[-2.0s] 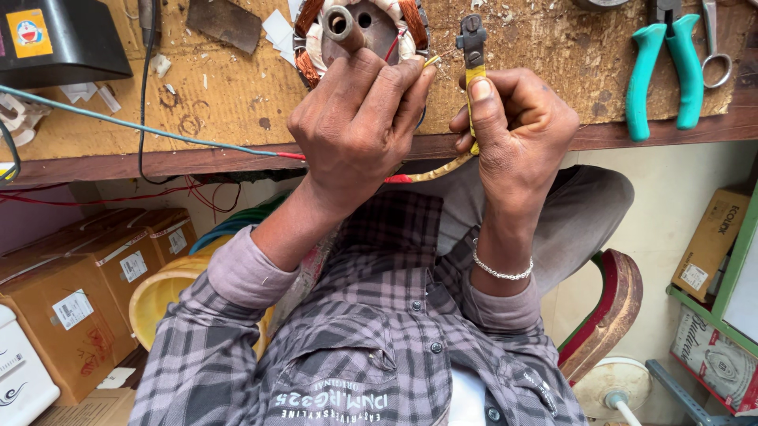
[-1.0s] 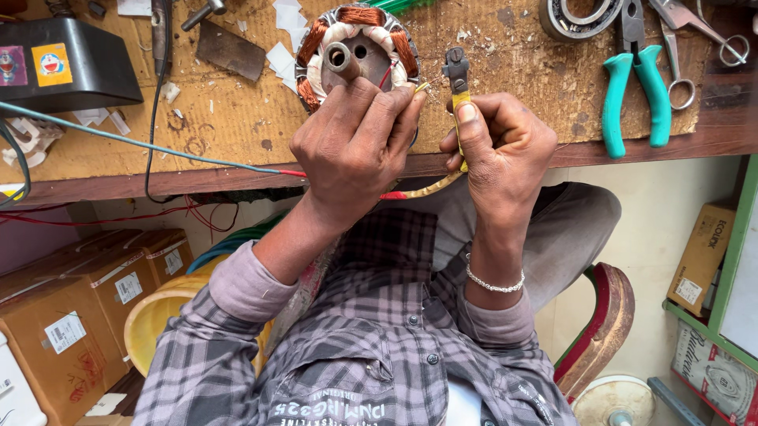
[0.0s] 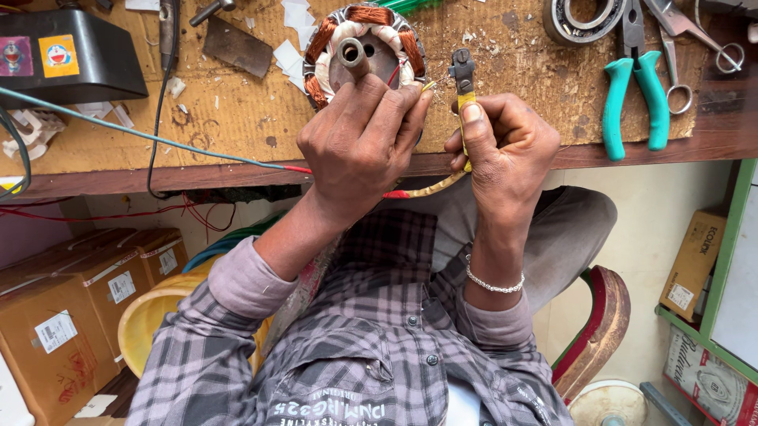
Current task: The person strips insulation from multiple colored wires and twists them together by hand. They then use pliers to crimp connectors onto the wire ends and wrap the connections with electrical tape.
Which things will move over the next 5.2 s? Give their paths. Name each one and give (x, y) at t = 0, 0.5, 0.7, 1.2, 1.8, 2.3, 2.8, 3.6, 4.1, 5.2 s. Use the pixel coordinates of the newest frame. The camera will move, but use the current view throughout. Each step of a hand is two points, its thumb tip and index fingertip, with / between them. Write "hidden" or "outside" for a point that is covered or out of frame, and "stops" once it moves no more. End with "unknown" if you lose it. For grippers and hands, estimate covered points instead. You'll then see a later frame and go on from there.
yellow-taped wire heating tool with cable: (467, 102) (466, 101) (466, 101) (466, 100) (494, 90) (458, 129) (439, 161) (466, 175) (484, 110) (440, 118)
bunch of colored lead wires with white sleeves: (423, 88) (423, 87) (423, 87) (423, 87) (424, 91) (397, 166) (393, 172) (363, 149) (370, 131) (372, 122)
left hand: (425, 94)/(410, 91) (425, 93)/(408, 92) (425, 93)/(407, 92) (426, 93)/(407, 91) (430, 98)/(411, 77) (395, 188)/(389, 172) (406, 185)/(387, 170) (376, 146)/(365, 137) (388, 137)/(385, 126) (387, 130)/(388, 112)
right hand: (469, 107)/(461, 109) (467, 106)/(462, 108) (467, 106)/(462, 108) (467, 107)/(461, 108) (492, 100)/(481, 100) (478, 121)/(463, 124) (448, 151)/(434, 156) (481, 169)/(464, 161) (479, 121)/(476, 106) (448, 119)/(440, 114)

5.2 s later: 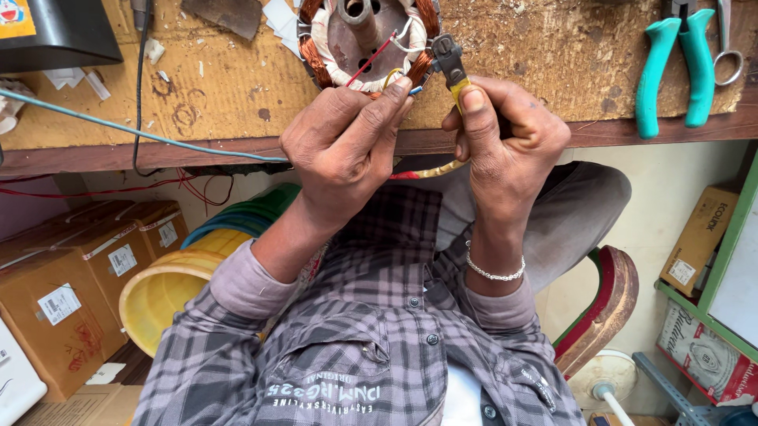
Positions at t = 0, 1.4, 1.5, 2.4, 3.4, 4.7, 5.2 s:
yellow-taped wire heating tool with cable: (459, 88) (456, 89) (457, 89) (455, 89) (452, 88) (507, 45) hidden
bunch of colored lead wires with white sleeves: (385, 92) (384, 88) (384, 88) (383, 88) (382, 85) (401, 122) (401, 122)
left hand: (401, 101)/(404, 80) (394, 105)/(402, 81) (394, 105)/(402, 81) (397, 105)/(401, 82) (397, 104)/(399, 82) outside outside
right hand: (470, 89)/(460, 83) (466, 90)/(457, 91) (466, 90)/(457, 91) (467, 89)/(457, 92) (464, 90)/(454, 93) (596, 35)/(588, 2) unknown

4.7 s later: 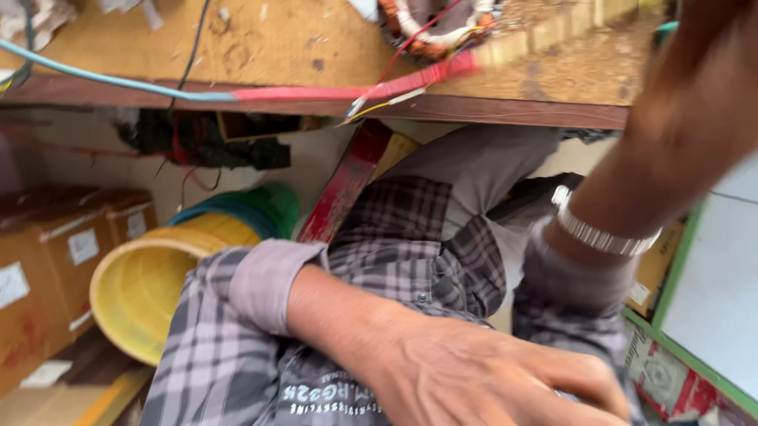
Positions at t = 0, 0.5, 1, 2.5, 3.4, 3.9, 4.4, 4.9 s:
bunch of colored lead wires with white sleeves: (397, 97) (397, 97) (397, 97) (397, 97) (452, 109) (445, 93) (448, 81) (434, 93)
left hand: outside outside (380, 241)/(412, 235) (484, 133)/(501, 70) (474, 127)/(478, 98) (450, 106)/(449, 84) (408, 96)/(394, 70) (396, 87)/(402, 88)

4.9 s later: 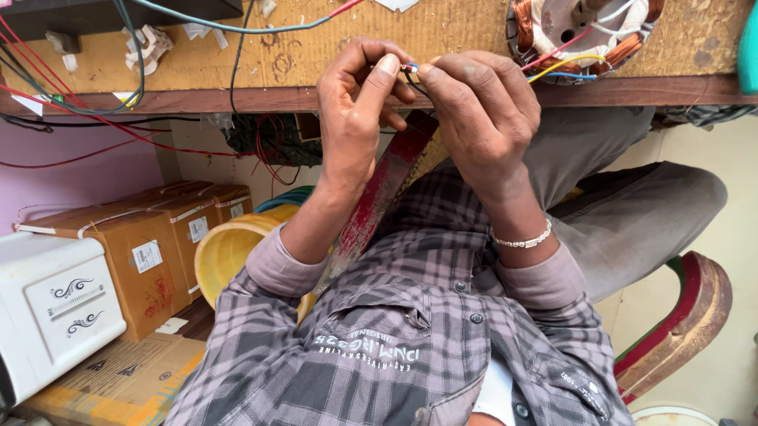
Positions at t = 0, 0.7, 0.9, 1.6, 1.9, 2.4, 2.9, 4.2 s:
bunch of colored lead wires with white sleeves: (462, 73) (474, 71) (469, 74) (475, 79) (480, 73) (511, 74) (498, 55) (488, 79)
left hand: (392, 60)/(401, 61) (386, 57)/(406, 53) (412, 66)/(414, 66) (400, 82)/(407, 35) (445, 83)/(436, 89) (393, 85)/(380, 59) (462, 63)/outside (481, 70)/outside
right hand: (425, 72)/(431, 66) (435, 63)/(448, 51) (439, 63)/(450, 52) (444, 65)/(457, 58) (449, 53)/(469, 54) outside/(711, 24) outside (660, 9)/(651, 7)

